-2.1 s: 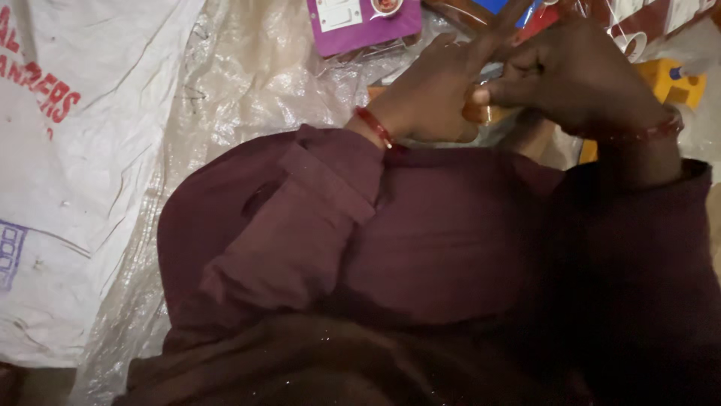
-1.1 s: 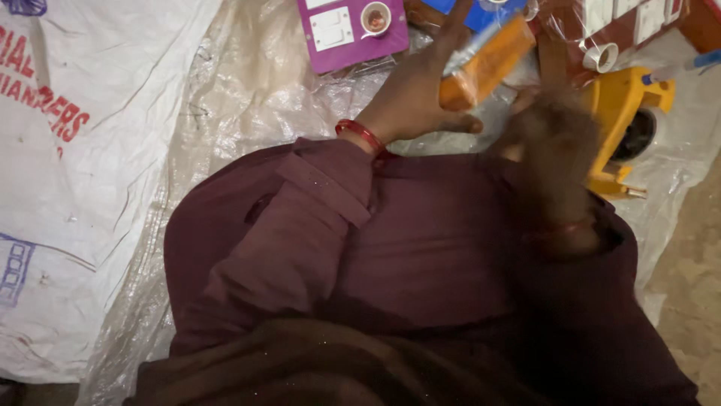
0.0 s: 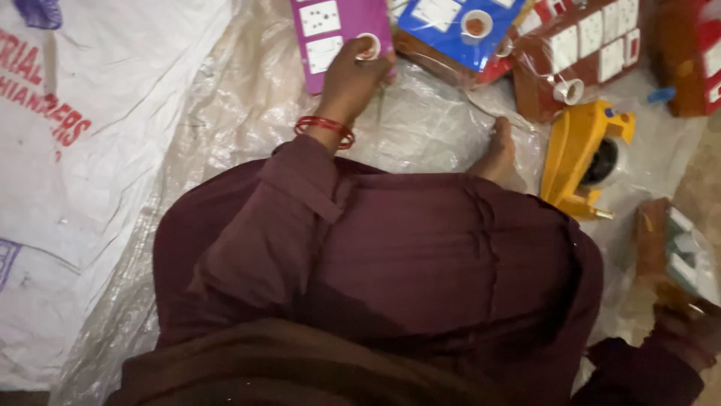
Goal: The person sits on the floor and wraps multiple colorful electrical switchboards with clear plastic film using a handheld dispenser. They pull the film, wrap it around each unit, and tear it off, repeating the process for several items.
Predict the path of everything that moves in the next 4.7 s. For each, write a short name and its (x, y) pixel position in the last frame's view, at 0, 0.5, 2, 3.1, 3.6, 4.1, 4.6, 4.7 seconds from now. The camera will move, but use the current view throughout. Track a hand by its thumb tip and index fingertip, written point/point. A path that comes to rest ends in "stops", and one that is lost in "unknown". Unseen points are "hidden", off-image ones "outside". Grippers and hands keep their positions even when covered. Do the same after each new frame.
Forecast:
dark green wooden switchboard: (676, 254) (645, 227) stops
purple wooden switchboard: (338, 28) (346, 29) (398, 91) (417, 83) (427, 86) (428, 84) (429, 83) (439, 81)
left hand: (387, 57)/(371, 39) (359, 43)/(339, 31) (376, 63)/(318, 87) (353, 43)/(331, 20) (363, 50)/(347, 25) (357, 42)/(350, 22) (361, 50)/(337, 21) (374, 49)/(366, 19)
right hand: (626, 251)/(640, 241) (509, 78)/(516, 47) (490, 101)/(484, 98) (466, 117)/(471, 72) (503, 98)/(511, 104) (519, 93)/(526, 99) (512, 77)/(516, 91) (522, 77)/(524, 80)

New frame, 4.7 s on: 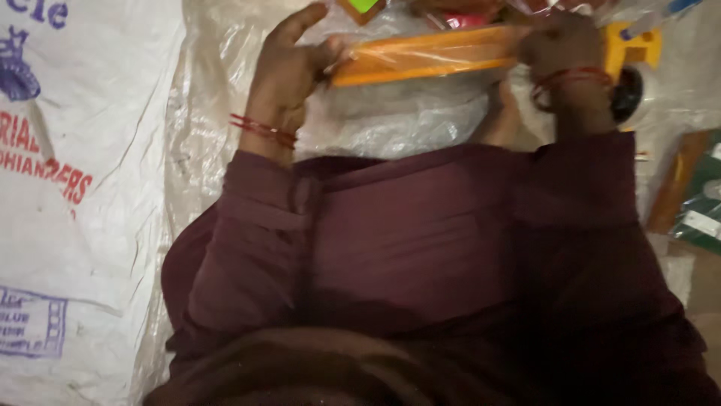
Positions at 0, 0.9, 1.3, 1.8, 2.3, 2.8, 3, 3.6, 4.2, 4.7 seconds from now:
purple wooden switchboard: (422, 61) (408, 69) (396, 65) (402, 59) (405, 43) (416, 64) (420, 79) (411, 72) (414, 69) (358, 35)
left hand: (342, 40)/(330, 4) (301, 45)/(307, 34) (364, 53)/(357, 1) (384, 59)/(403, 4) (377, 75)/(415, 31) (373, 103)/(419, 48) (383, 119)/(430, 69) (384, 114)/(415, 65) (402, 124)/(423, 86) (332, 78)/(330, 35)
right hand: (531, 27)/(536, 30) (423, 54)/(417, 53) (406, 64)/(396, 50) (439, 47)/(426, 46) (414, 62)/(421, 57) (645, 77)/(647, 89) (643, 146)/(646, 151) (650, 180)/(648, 178) (476, 45)/(478, 46) (436, 21)/(437, 27)

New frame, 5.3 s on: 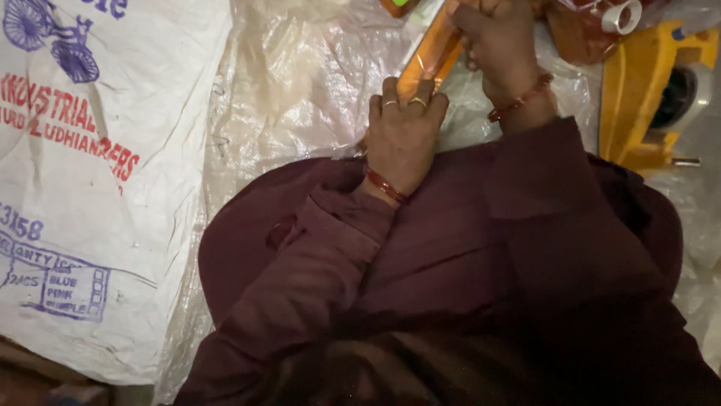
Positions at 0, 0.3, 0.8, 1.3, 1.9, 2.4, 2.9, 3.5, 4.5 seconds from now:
purple wooden switchboard: (428, 59) (421, 60) (423, 42) (400, 66) (421, 87) (408, 91) (408, 84) (404, 82) (407, 77)
left hand: (426, 115)/(432, 101) (413, 106)/(424, 87) (397, 97)/(416, 75) (374, 117)/(358, 46) (394, 122)/(383, 59) (390, 124)/(363, 58) (387, 119)/(364, 56) (386, 113)/(360, 53) (385, 111)/(355, 52)
right hand: (455, 20)/(467, 25) (447, 26)/(467, 29) (449, 55)/(460, 65) outside (710, 134)/(701, 144) (677, 177)/(675, 179) (438, 110)/(439, 102) (420, 98)/(421, 95) (391, 99)/(415, 120)

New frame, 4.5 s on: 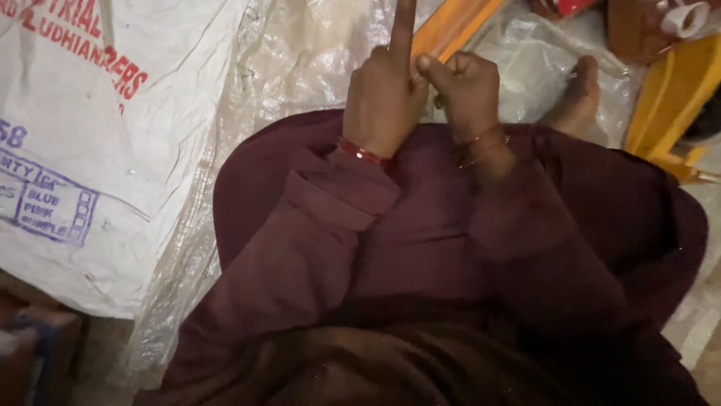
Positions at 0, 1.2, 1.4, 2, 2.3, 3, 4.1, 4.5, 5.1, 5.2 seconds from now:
purple wooden switchboard: (451, 34) (498, 5) (465, 2) (483, 35) (488, 29) (550, 59) (537, 17) (533, 37) (521, 51) (522, 64)
left hand: (419, 70)/outside (398, 81)/outside (385, 58)/outside (440, 85)/outside (447, 80)/outside (470, 91)/outside (466, 47)/outside (470, 73)/(495, 7) (479, 55)/(490, 31) (477, 47)/outside
right hand: (426, 57)/(447, 86) (434, 84)/(410, 54) (491, 52)/outside (509, 92)/(547, 19) (476, 98)/(536, 40) (480, 40)/(469, 44) (607, 68)/(626, 20) (615, 63)/outside (581, 46)/(563, 3) (591, 50)/outside

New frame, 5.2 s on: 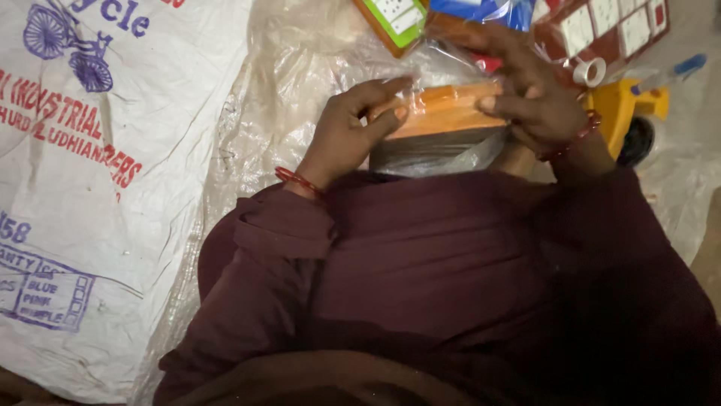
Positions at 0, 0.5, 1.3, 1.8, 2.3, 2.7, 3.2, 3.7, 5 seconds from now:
purple wooden switchboard: (439, 118) (439, 110) (446, 85) (444, 63) (436, 53) (438, 60) (439, 70) (447, 50) (438, 41)
left hand: (405, 109)/(406, 77) (397, 104)/(416, 87) (446, 57)/(433, 49) (437, 95)/(420, 21) (436, 88)/(406, 25) (443, 90)/(411, 28) (441, 92)/(413, 30) (455, 76)/(414, 15) (437, 102)/outside
right hand: (482, 106)/(468, 48) (486, 89)/(467, 82) (450, 126)/(443, 114) (504, 103)/(503, 88) (595, 145)/(618, 165) (626, 155)/(645, 170) (623, 194)/(634, 204) (652, 208)/(657, 213) (607, 10)/outside

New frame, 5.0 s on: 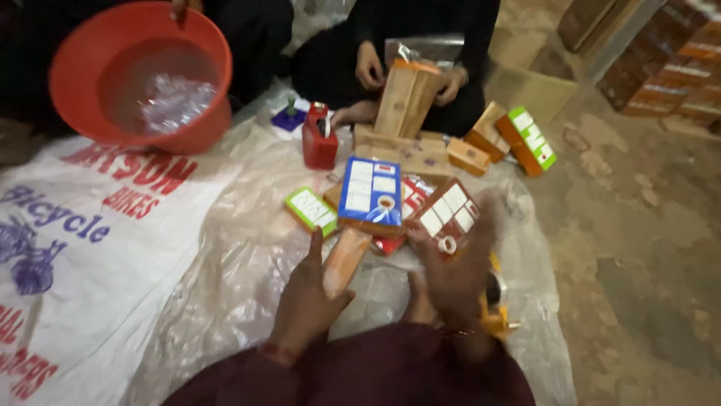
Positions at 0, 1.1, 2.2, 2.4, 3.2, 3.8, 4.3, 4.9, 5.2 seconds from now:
purple wooden switchboard: (344, 262) (339, 260) (332, 256) (338, 252) (350, 255) (341, 239) (351, 288) (331, 242) (326, 225)
left hand: (351, 299)/(314, 230) (343, 284)/(318, 228) (335, 279)/(306, 225) (341, 279)/(312, 223) (350, 281)/(316, 235) (350, 277)/(293, 233) (339, 282)/(308, 249) (360, 291)/(300, 251) (334, 270)/(301, 231)
right hand: (423, 243)/(474, 206) (489, 286)/(499, 299) (495, 298)/(494, 290) (503, 307)/(501, 312) (360, 263)/(363, 269) (369, 269)/(355, 287) (368, 255)/(366, 248) (349, 278)/(349, 265) (345, 269)/(337, 263)

